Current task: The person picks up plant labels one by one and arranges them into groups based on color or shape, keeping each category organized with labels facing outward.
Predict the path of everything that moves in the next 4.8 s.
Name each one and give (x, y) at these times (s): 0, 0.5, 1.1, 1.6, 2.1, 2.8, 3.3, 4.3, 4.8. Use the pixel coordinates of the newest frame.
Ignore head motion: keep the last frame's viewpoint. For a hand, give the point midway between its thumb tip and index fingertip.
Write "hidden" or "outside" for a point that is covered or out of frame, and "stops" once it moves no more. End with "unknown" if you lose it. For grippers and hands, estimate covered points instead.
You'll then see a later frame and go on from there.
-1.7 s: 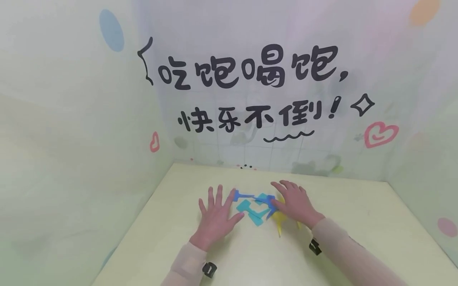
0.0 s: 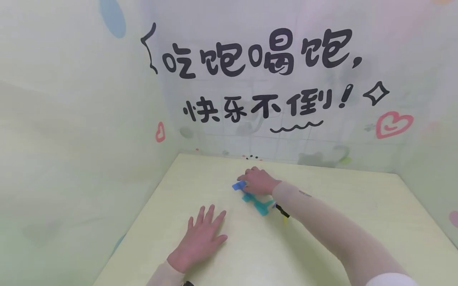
blue T-shaped plant label: (240, 186) (240, 186) (239, 186) (241, 187) (239, 188) (216, 193) (202, 202) stops
right hand: (234, 184) (235, 186) (234, 187) (236, 186) (236, 185) (213, 190) (199, 199) (227, 184) (247, 179)

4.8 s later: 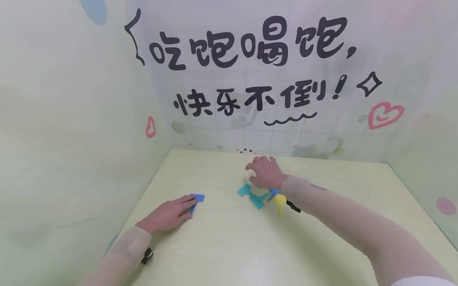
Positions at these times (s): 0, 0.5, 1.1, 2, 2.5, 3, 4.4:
blue T-shaped plant label: hidden (262, 183) (267, 183) (268, 184) (266, 182) (267, 183) (238, 183)
right hand: (241, 174) (260, 183) (261, 187) (268, 178) (258, 184) (260, 181) (233, 181)

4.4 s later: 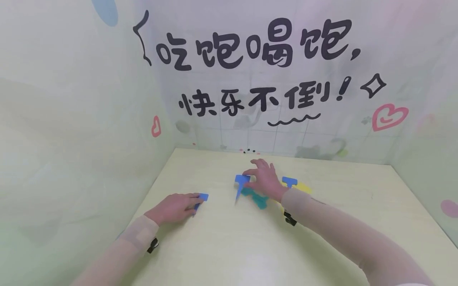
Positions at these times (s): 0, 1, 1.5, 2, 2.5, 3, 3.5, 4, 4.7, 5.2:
blue T-shaped plant label: (242, 183) (216, 200) stops
left hand: (193, 206) (194, 205) (194, 205) (198, 201) (209, 202) stops
right hand: (237, 180) (211, 197) (209, 199) (213, 193) (239, 178) (259, 175) (278, 178) (281, 182) (284, 179) (289, 179)

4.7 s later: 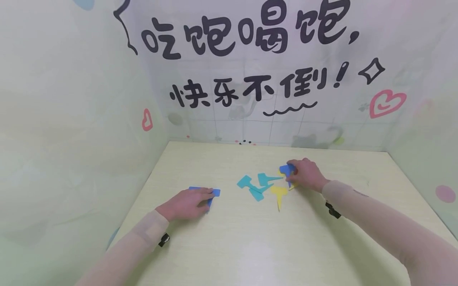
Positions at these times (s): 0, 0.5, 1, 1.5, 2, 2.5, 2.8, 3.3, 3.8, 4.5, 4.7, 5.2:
blue T-shaped plant label: (287, 172) (290, 172) (279, 171) (254, 180) (234, 186) (229, 195) stops
left hand: (206, 200) (206, 200) (206, 200) (206, 200) (207, 201) (207, 201) (208, 201) (207, 201) (216, 195) (224, 204) stops
right hand: (280, 172) (286, 171) (275, 169) (248, 178) (230, 183) (225, 192) (224, 193) (222, 194) (233, 179) (243, 182) stops

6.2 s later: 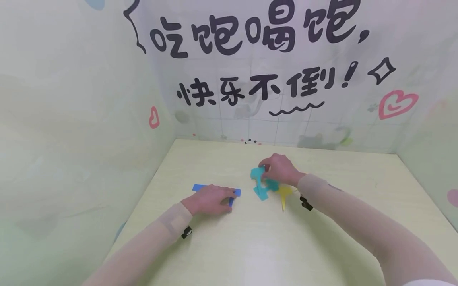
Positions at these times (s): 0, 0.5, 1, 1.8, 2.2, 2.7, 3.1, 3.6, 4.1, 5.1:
teal T-shaped plant label: (258, 175) (252, 180) (250, 190) (248, 197) stops
teal T-shaped plant label: (261, 193) (261, 193) (261, 193) (261, 193) (261, 193) (262, 194) (263, 192) (263, 187) (261, 182) (259, 179)
right hand: (254, 172) (249, 177) (246, 188) (244, 195) (243, 192) (253, 193) (254, 193) (255, 186) (256, 183) (252, 182)

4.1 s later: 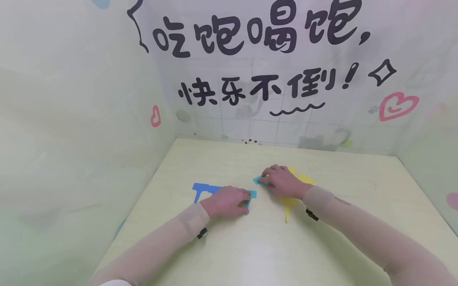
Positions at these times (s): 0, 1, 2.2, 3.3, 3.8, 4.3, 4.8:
teal T-shaped plant label: (261, 181) (259, 178) (267, 177) (267, 190) (265, 199) stops
right hand: (256, 182) (252, 182) (261, 173) (263, 188) (262, 197) (261, 196) (268, 186)

